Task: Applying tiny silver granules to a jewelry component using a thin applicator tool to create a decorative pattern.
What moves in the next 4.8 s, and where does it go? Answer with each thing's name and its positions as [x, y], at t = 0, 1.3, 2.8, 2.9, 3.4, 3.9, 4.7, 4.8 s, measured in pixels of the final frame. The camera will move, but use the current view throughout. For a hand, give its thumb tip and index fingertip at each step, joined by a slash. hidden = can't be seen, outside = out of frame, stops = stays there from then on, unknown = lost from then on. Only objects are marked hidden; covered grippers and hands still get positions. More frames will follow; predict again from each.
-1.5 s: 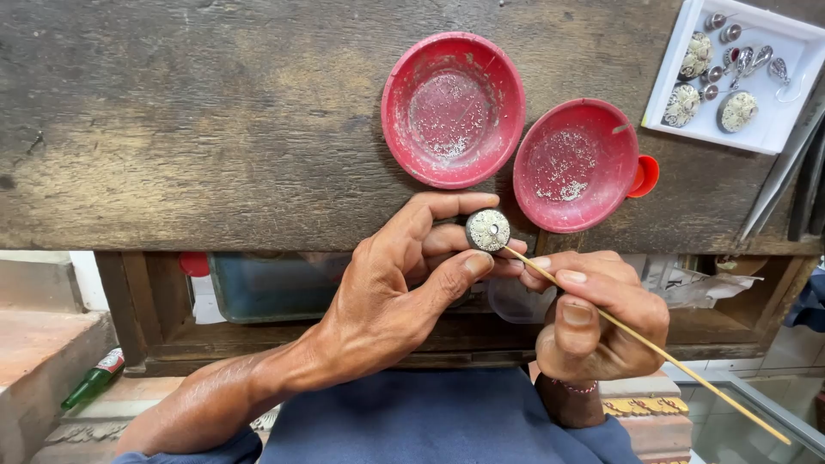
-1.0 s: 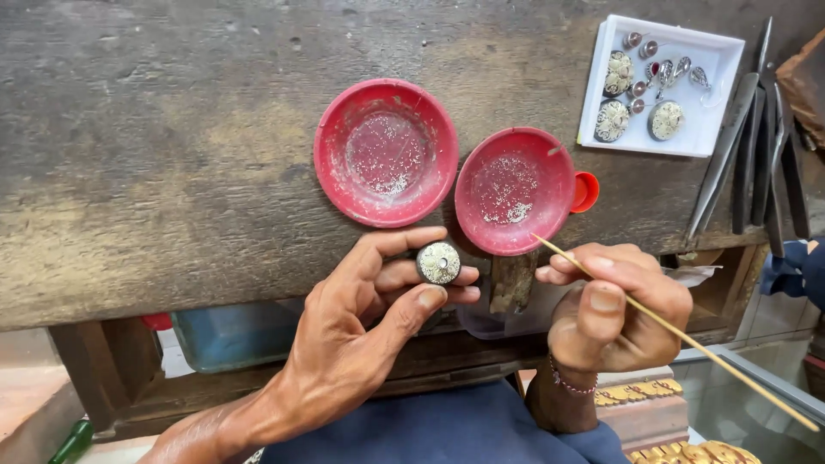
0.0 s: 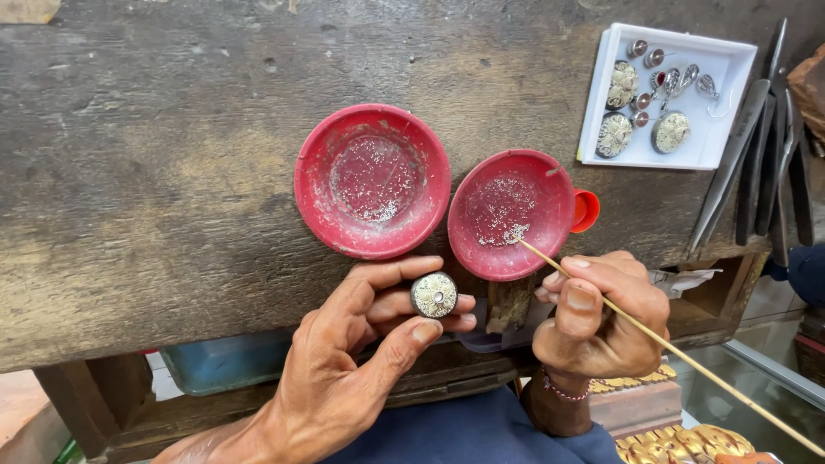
thin wooden applicator stick: [672, 348] [665, 340] [651, 392] [636, 397] [618, 400] [614, 398] [620, 387] [619, 387]
right hand: [585, 282]/[584, 273] [579, 270]/[573, 252] [581, 349]/[577, 322] [561, 357]/[552, 328] [528, 357]/[523, 330] [520, 348]/[519, 329] [528, 345]/[522, 322] [528, 345]/[521, 321]

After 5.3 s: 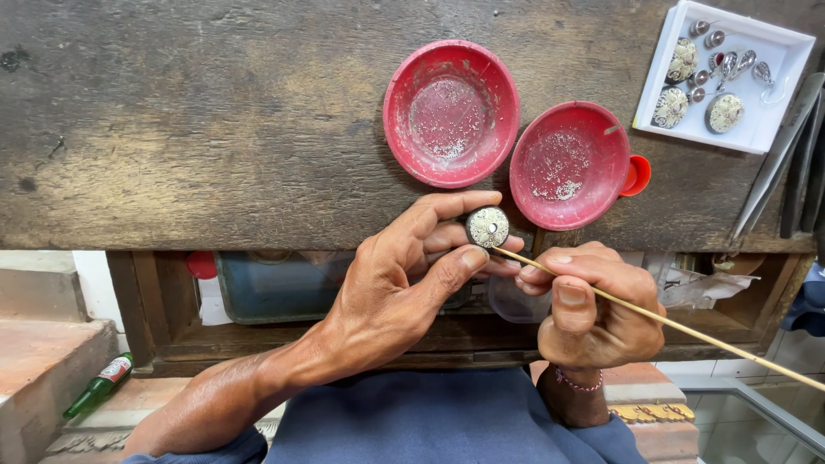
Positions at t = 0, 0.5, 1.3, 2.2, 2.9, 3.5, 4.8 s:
thin wooden applicator stick: [663, 320] [662, 319] [661, 320] [658, 320] [666, 332] stops
left hand: [478, 254]/[496, 199] [478, 254]/[498, 198] [480, 254]/[497, 198] [481, 253]/[498, 197] [485, 257]/[498, 200] [484, 255]/[497, 201] [489, 274]/[485, 215]
right hand: [572, 277]/[567, 268] [579, 279]/[571, 265] [575, 277]/[569, 266] [578, 279]/[564, 266] [582, 288]/[571, 270] [591, 291]/[581, 276] [611, 281]/[624, 270]

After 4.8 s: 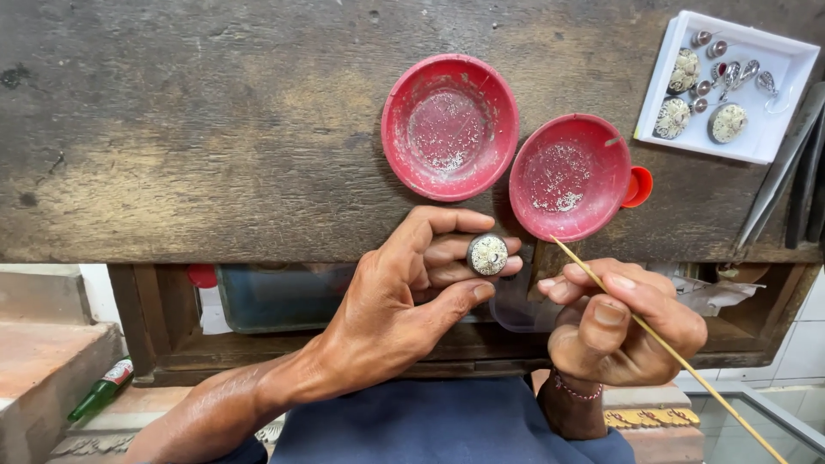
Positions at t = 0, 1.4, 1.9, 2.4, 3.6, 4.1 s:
thin wooden applicator stick: [672, 353] [669, 349] [672, 353] [673, 355] [636, 368] [632, 367]
left hand: [490, 290]/[486, 230] [493, 289]/[498, 238] [488, 287]/[498, 244] [485, 289]/[500, 248] [481, 282]/[505, 230] [485, 284]/[497, 234]
right hand: [613, 297]/[626, 286] [606, 291]/[612, 279] [604, 290]/[607, 277] [603, 290]/[602, 274] [587, 329]/[595, 311] [582, 326]/[590, 310]

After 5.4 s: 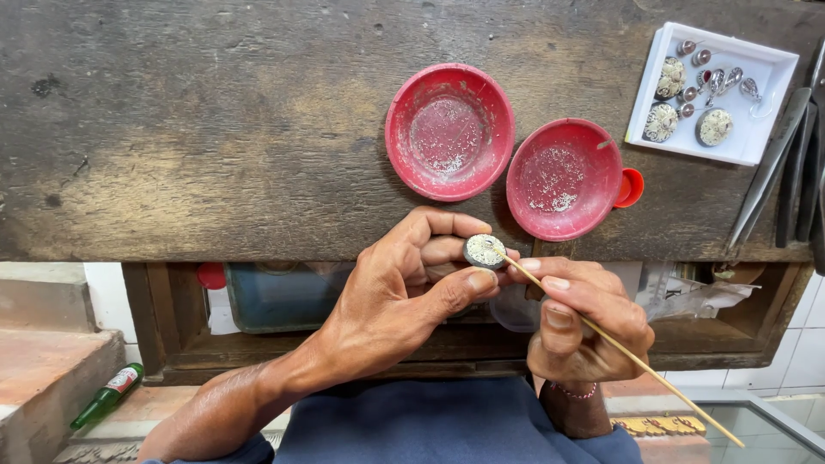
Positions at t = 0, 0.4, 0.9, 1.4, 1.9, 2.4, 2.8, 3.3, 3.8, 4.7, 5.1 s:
thin wooden applicator stick: [623, 349] [624, 349] [627, 350] [788, 315] [760, 290] [756, 290] [758, 292] [764, 304] [686, 338] [666, 325] [663, 322]
right hand: [558, 301]/[555, 290] [563, 306]/[563, 289] [574, 308]/[575, 292] [725, 248]/[714, 238] [698, 225]/[686, 216] [690, 221]/[684, 214] [697, 223]/[688, 215] [707, 243]/[699, 234] [610, 293]/[594, 274] [586, 286]/[574, 275] [584, 285]/[574, 274]

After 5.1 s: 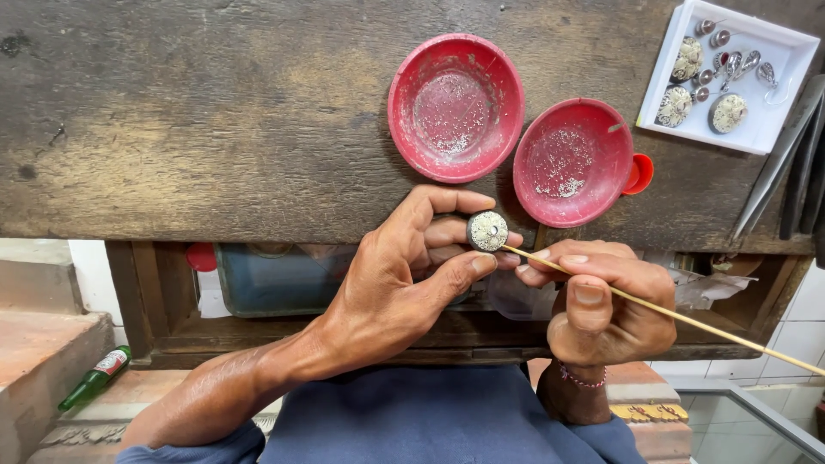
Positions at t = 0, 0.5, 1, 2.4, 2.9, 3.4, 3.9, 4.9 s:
thin wooden applicator stick: [666, 312] [667, 313] [664, 310] [652, 319] [693, 323] [761, 274] [762, 271] [743, 302]
left hand: [489, 262]/[489, 209] [490, 262]/[491, 206] [489, 262]/[490, 207] [486, 260]/[494, 206] [487, 257]/[498, 208] [484, 257]/[491, 208] [483, 257]/[488, 208] [497, 255]/[509, 202]
right hand: [586, 273]/[575, 262] [582, 272]/[571, 264] [578, 267]/[568, 261] [575, 275]/[570, 265] [625, 274]/[619, 264] [703, 212]/[693, 207] [701, 200]/[686, 198] [703, 264]/[679, 249]

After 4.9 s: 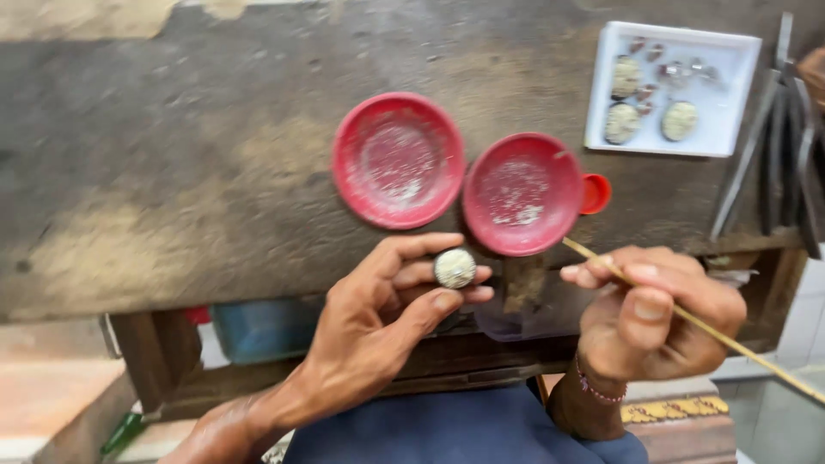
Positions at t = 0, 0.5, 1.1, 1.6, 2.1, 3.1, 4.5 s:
thin wooden applicator stick: [699, 324] [620, 343] [614, 344] [615, 344] [614, 346] [604, 346] [559, 277]
right hand: [653, 288]/[637, 269] [548, 307]/[543, 293] [536, 303]/[535, 292] [539, 303]/[531, 293] [539, 304]/[531, 294] [529, 307]/[525, 295] [542, 224]/[514, 188]

